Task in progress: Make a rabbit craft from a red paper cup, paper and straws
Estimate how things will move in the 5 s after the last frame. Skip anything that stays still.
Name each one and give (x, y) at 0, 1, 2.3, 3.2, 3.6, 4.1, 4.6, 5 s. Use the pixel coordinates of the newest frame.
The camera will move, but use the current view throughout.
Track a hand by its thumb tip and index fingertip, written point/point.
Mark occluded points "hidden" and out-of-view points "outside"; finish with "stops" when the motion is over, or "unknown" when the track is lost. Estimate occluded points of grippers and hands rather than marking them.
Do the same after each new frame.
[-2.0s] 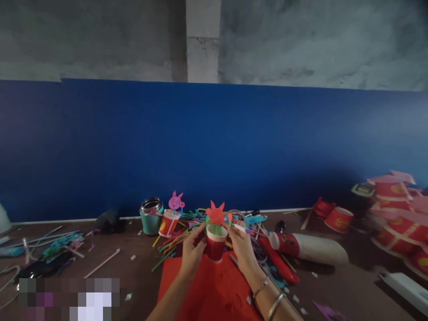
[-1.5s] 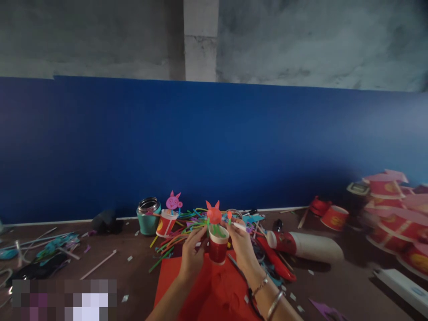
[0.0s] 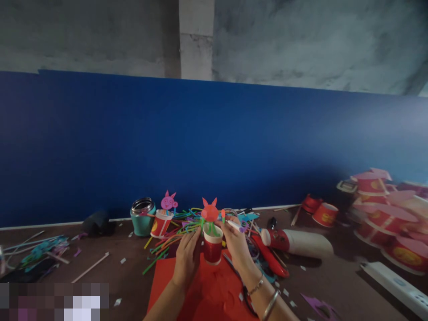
left hand: (197, 241)/(202, 228) (199, 242)/(204, 229) (198, 241)/(201, 228) (210, 243)/(199, 220) (203, 237)/(200, 223) (202, 238)/(204, 232) (204, 238)/(203, 244) (205, 237)/(203, 243)
right hand: (219, 219)/(221, 219) (220, 219)/(220, 221) (220, 219)/(221, 219) (217, 224)/(218, 225) (220, 224)/(219, 221) (226, 224)/(223, 218) stops

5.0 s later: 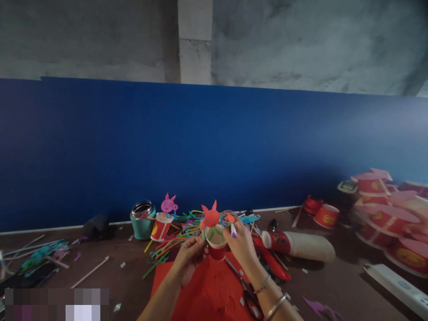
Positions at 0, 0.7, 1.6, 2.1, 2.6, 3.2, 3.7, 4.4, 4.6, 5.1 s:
red cup rabbit with green straw arms: (216, 242) (213, 243) (210, 241) (200, 232) (181, 223) stops
white marker with purple end: (233, 230) (230, 233) (231, 232) (211, 235) (185, 224) (205, 230) (285, 238) (286, 242) (286, 242) (236, 238)
red paper cup with white rim: (275, 241) (275, 241) (275, 241) (275, 241) (275, 241) (275, 241) (275, 241) (270, 241) (228, 224) (188, 249)
stack of nested paper cups: (305, 247) (305, 247) (305, 247) (305, 247) (305, 247) (305, 247) (305, 247) (310, 246) (310, 246) (294, 241)
left hand: (205, 240)/(203, 246) (203, 239)/(200, 246) (218, 255)/(208, 230) (199, 245)/(190, 225) (178, 243)/(172, 231) (184, 246)/(183, 233) (239, 269)/(241, 243) (268, 253)/(261, 242) (233, 234)/(226, 224) (190, 249)/(187, 241)
right hand: (226, 227)/(224, 221) (223, 230)/(221, 229) (220, 227)/(219, 223) (200, 237)/(206, 223) (182, 227)/(189, 214) (207, 235)/(205, 221) (279, 229)/(279, 228) (280, 232)/(279, 228) (281, 233)/(280, 229) (228, 236)/(225, 244)

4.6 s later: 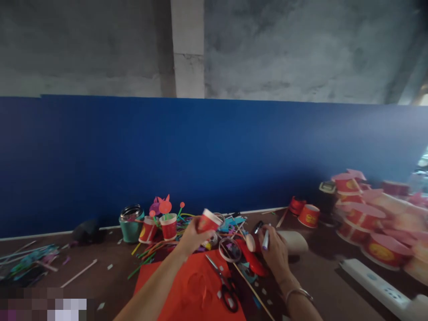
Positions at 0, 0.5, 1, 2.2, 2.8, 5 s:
white marker with purple end: (265, 240) (219, 238) (219, 243) (194, 238) hidden hidden
red paper cup with white rim: (209, 224) (171, 249) (175, 250) (172, 245) (172, 246) (171, 243)
black-handled scissors: (224, 285) (224, 285) (224, 285) (224, 285) (224, 285) (191, 275)
stack of nested paper cups: (286, 243) (272, 239) stops
left hand: (212, 233)/(208, 224) (173, 249)/(172, 242) (176, 249)/(178, 240) (173, 242)/(175, 239) (171, 245)/(173, 242) (176, 249)/(176, 246)
right hand: (260, 232)/(261, 228) (211, 236)/(208, 244) (213, 240)/(212, 244) (184, 240)/(184, 246) (204, 243)/(196, 236) (191, 267)/(185, 248)

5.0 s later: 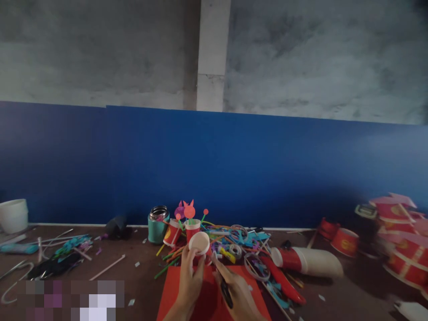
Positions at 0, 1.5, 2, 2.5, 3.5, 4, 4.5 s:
left hand: (202, 255)/(202, 252) (203, 260)/(207, 260) (203, 259)/(209, 258) (203, 260)/(209, 260) (202, 260)/(207, 259) (204, 259)/(210, 260) (204, 260)/(210, 261)
right hand: (219, 277)/(212, 256) (217, 269)/(209, 274) (217, 268)/(207, 276) (218, 270)/(208, 279) (222, 285)/(212, 270) (217, 272)/(207, 278) unknown

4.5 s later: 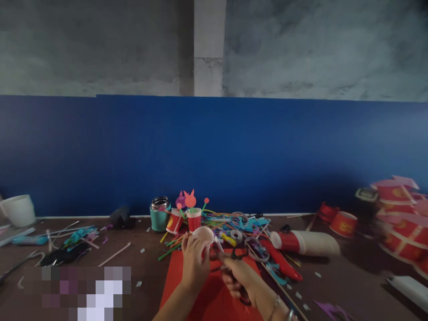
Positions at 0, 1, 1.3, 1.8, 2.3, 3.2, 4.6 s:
black-handled scissors: (230, 264) (230, 259) (237, 266) (243, 262) (236, 266) (224, 273) (229, 264)
left hand: (206, 245)/(212, 246) (213, 248)/(207, 230) (210, 250)/(205, 230) (206, 238)/(199, 228) (216, 248)/(211, 235) unknown

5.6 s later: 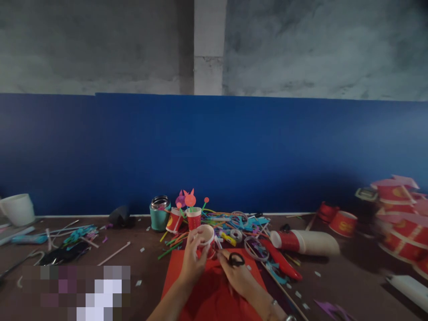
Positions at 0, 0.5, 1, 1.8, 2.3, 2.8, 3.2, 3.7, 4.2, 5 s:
red paper cup with white rim: (205, 240) (206, 240) (207, 240) (206, 240) (210, 242) (210, 240) (210, 241) (215, 240) (212, 241) (220, 242)
black-handled scissors: (231, 261) (225, 269) (231, 259) (224, 269) (232, 267) (234, 261) (237, 268) (236, 259) (235, 273) (245, 269)
left hand: (207, 244)/(208, 244) (207, 243)/(208, 246) (209, 244)/(210, 248) (209, 244)/(209, 248) (212, 248)/(212, 241) (214, 250)/(205, 229) (212, 249)/(203, 232) (207, 244)/(206, 235) (206, 242)/(207, 230) (207, 243)/(216, 237)
right hand: (218, 253)/(215, 262) (219, 259)/(218, 267) (219, 253)/(215, 263) (219, 260)/(219, 268) (219, 251)/(213, 260) (218, 252)/(217, 261) (223, 253)/(221, 259) (223, 255)/(225, 264) (221, 257)/(216, 267) (228, 260)/(227, 272)

